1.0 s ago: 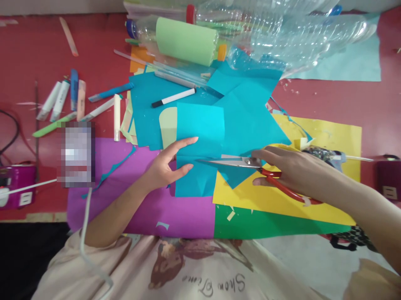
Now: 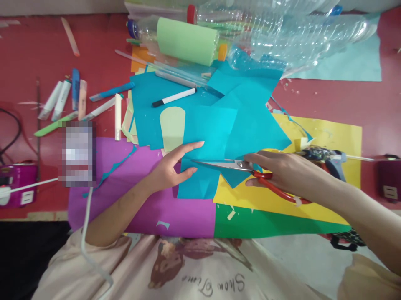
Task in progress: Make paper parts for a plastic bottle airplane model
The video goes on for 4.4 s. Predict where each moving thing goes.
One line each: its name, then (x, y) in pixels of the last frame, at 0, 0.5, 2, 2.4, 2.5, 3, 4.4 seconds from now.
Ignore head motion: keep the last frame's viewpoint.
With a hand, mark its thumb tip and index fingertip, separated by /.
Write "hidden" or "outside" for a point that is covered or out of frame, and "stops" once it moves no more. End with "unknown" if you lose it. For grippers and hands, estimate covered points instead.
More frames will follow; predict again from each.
scissors with red and yellow handles: (250, 167) (247, 168) (241, 168) (243, 160) (245, 148) (240, 116) (245, 118)
small teal paper piece: (206, 154) (206, 155) (204, 158) (188, 145) (174, 134) (191, 164) (209, 150)
teal paper offcut: hidden hidden hidden hidden hidden (190, 128) (179, 140)
left hand: (197, 169)/(203, 143) (199, 170)/(203, 144) (199, 169)/(204, 143) (186, 151)/(184, 126) (177, 141)/(170, 117) (186, 151)/(189, 132) (202, 148)/(189, 149)
right hand: (245, 181)/(240, 163) (241, 183)/(239, 164) (233, 180)/(235, 167) (236, 168)/(239, 158) (238, 159)/(241, 147) (236, 126)/(236, 114) (222, 134)/(225, 132)

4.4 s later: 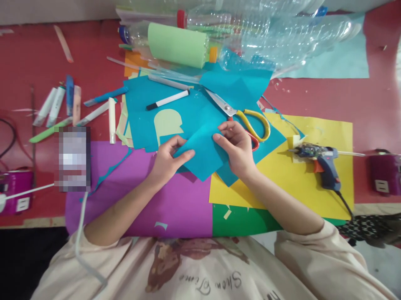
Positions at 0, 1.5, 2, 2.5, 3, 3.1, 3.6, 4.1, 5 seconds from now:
small teal paper piece: (202, 152) (199, 167) (201, 166) (201, 167) (202, 164) (201, 164) (199, 170) (201, 164) (198, 167)
left hand: (195, 150)/(183, 151) (196, 154)/(203, 153) (200, 154)/(200, 151) (200, 157)/(200, 155) (196, 154)/(198, 151) (196, 154)/(197, 151) (199, 157)/(200, 155) (189, 148)/(192, 147) (197, 153)/(198, 153)
right hand: (213, 135)/(218, 133) (205, 149)/(199, 153) (204, 154)/(201, 153) (203, 155)/(200, 156) (208, 155)/(203, 153) (208, 154)/(203, 153) (203, 158)/(199, 157) (209, 151)/(206, 151) (205, 155)/(202, 154)

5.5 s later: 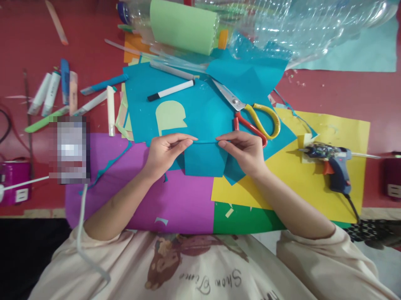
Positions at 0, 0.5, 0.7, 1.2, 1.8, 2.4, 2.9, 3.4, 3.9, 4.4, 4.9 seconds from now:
small teal paper piece: (206, 158) (205, 161) (204, 161) (207, 161) (207, 161) (203, 169) (202, 170) (201, 169) (200, 167) (201, 169) (208, 162)
left hand: (193, 140)/(196, 141) (200, 148)/(201, 145) (198, 148)/(201, 146) (201, 150)/(203, 148) (199, 149)/(202, 146) (204, 154)/(205, 154) (203, 155)/(202, 155) (203, 155)/(202, 154) (203, 153)/(203, 152) (203, 153)/(204, 152) (199, 148)/(201, 144)
right hand: (216, 142)/(214, 143) (214, 146)/(212, 146) (214, 146)/(212, 147) (212, 148)/(210, 148) (212, 148)/(210, 148) (208, 155)/(203, 154) (207, 156)/(202, 155) (209, 154)/(204, 155) (209, 151)/(203, 153) (210, 152)/(205, 154) (218, 146)/(213, 145)

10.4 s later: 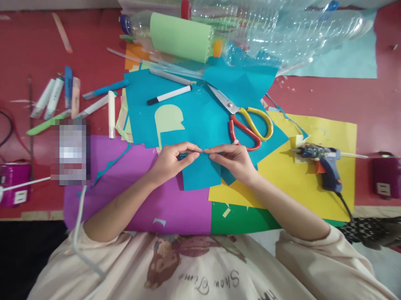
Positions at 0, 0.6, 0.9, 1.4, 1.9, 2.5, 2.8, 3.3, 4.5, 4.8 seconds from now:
small teal paper piece: (202, 171) (201, 168) (204, 167) (203, 168) (202, 168) (202, 166) (204, 165) (202, 163) (218, 155) (221, 156)
left hand: (200, 154)/(201, 154) (201, 155)/(204, 156) (201, 153)/(203, 154) (199, 154)/(203, 155) (199, 155)/(201, 156) (198, 155)/(200, 157) (198, 152)/(203, 153) (196, 154)/(200, 154) (204, 163)/(202, 166) (210, 179)/(205, 145)
right hand: (206, 156)/(202, 156) (205, 156)/(204, 157) (205, 154)/(204, 155) (206, 156)/(204, 156) (205, 156)/(203, 157) (205, 156)/(203, 157) (205, 154)/(205, 157) (204, 155)/(207, 156) (206, 153)/(215, 161) (208, 153)/(211, 160)

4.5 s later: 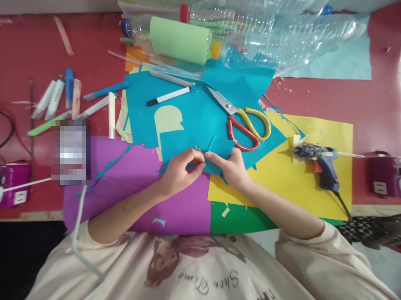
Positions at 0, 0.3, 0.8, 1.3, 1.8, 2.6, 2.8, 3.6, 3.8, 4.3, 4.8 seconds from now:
small teal paper piece: (217, 155) (220, 156) (215, 160) (213, 159) (212, 160) (210, 158) stops
left hand: (204, 163)/(201, 166) (209, 179)/(203, 145) (209, 185)/(207, 137) (211, 178)/(212, 143) (211, 183)/(209, 139) (211, 185)/(211, 139) (211, 185)/(211, 139) (210, 188)/(210, 139) (210, 187)/(211, 139) (211, 185)/(214, 141) (209, 183)/(214, 141)
right hand: (205, 153)/(214, 161) (207, 153)/(210, 160) (203, 159)/(212, 168) (200, 162)/(222, 167) (198, 164)/(219, 170) (200, 163)/(222, 171) (200, 163)/(223, 170) (199, 165)/(215, 174) (199, 166)/(211, 177) (196, 167)/(214, 171) (198, 167)/(206, 175)

